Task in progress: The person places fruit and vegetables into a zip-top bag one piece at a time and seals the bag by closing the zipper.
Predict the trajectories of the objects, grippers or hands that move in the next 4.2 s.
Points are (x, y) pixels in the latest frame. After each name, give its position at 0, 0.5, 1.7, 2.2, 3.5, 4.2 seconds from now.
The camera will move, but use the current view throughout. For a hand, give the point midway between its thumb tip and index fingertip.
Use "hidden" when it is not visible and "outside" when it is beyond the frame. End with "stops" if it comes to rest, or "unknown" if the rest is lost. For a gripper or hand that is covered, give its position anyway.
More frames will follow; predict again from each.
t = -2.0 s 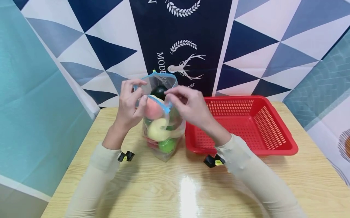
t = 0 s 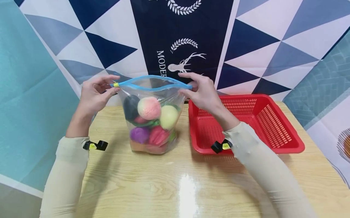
clear zip-top bag of fruit and vegetables: (153, 117) (159, 112) (161, 117) (162, 118) (164, 116) (165, 115)
left hand: (126, 84) (122, 90) (138, 91) (141, 100) (138, 96) (134, 94)
right hand: (185, 84) (194, 82) (180, 98) (177, 102) (148, 94) (199, 82)

